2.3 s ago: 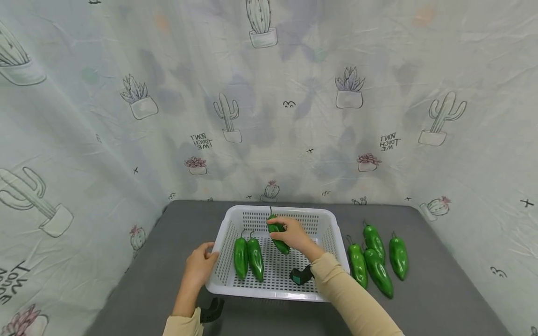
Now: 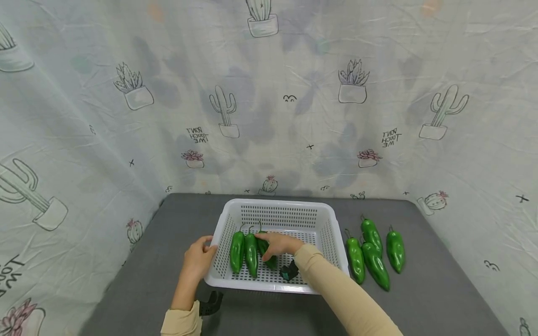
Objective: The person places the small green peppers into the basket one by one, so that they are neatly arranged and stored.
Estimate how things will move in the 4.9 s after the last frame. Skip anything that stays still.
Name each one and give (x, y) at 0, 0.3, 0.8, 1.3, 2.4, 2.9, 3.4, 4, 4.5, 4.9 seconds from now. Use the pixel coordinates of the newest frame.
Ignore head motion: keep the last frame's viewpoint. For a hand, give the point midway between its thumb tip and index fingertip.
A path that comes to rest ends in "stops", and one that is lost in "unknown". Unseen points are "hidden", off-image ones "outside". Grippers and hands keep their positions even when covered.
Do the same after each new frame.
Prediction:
right hand: (254, 250) (254, 247) (267, 234) (295, 211) (394, 232) (402, 244) (396, 243) (390, 244) (391, 243) (392, 240)

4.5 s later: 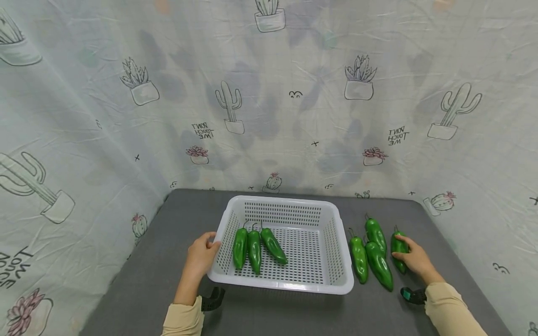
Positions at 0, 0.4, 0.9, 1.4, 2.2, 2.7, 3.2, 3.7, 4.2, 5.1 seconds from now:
green pepper: (399, 251) (401, 248) (397, 237) (387, 226) (362, 213) (335, 211) (309, 219) (291, 231) (287, 242) (279, 252)
right hand: (396, 245) (397, 241) (392, 230) (383, 220) (357, 209) (328, 208) (302, 217) (284, 231) (279, 242) (271, 250)

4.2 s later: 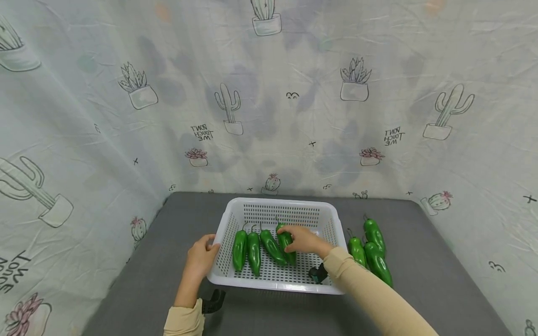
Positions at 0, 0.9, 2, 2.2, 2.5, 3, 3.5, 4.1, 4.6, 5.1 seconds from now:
green pepper: (286, 244) (278, 253) stops
right hand: (278, 244) (270, 252) (276, 238) (280, 231) (297, 214) (342, 202) (365, 220) (371, 232) stops

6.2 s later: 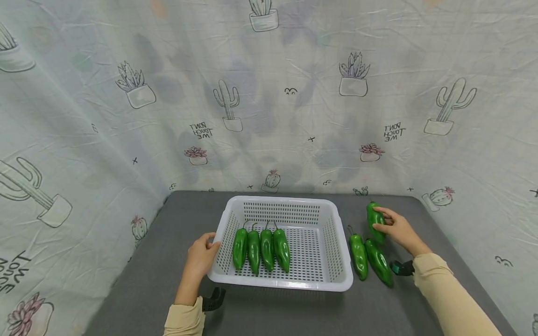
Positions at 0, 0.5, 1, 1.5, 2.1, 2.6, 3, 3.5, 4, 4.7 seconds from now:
green pepper: (376, 222) (358, 215) (334, 213) (311, 222) (300, 240) (297, 247) (297, 249) stops
right hand: (372, 216) (356, 210) (331, 208) (306, 218) (291, 237) (288, 244) (287, 247) (285, 249) (286, 243) (319, 209)

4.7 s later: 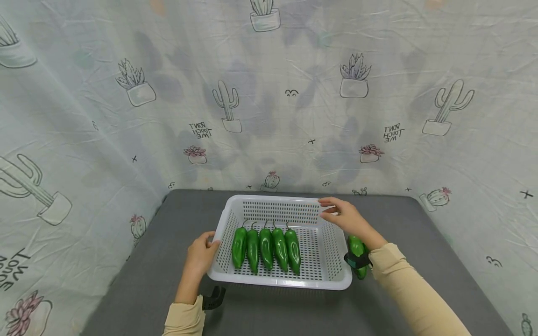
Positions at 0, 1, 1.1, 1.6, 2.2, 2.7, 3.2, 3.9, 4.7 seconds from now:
green pepper: (376, 259) (376, 259) (376, 259) (376, 260) (378, 259) (375, 252) (370, 238) (354, 225) (324, 222)
right hand: (318, 209) (371, 251) (370, 253) (369, 258) (371, 255) (371, 246) (365, 233) (351, 220) (320, 216)

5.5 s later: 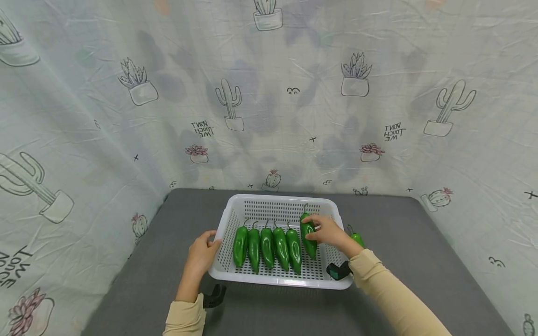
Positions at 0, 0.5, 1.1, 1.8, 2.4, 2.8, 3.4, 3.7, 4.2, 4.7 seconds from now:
green pepper: (308, 234) (307, 245) (306, 249) stops
light green pepper: (357, 241) (357, 241) (357, 241) (357, 241) (357, 241) (357, 241) (357, 241) (360, 256) (358, 255) (361, 248)
right hand: (302, 231) (299, 241) (299, 246) (300, 239) (318, 213) (347, 221) (358, 246) (355, 251) (349, 251) (353, 246)

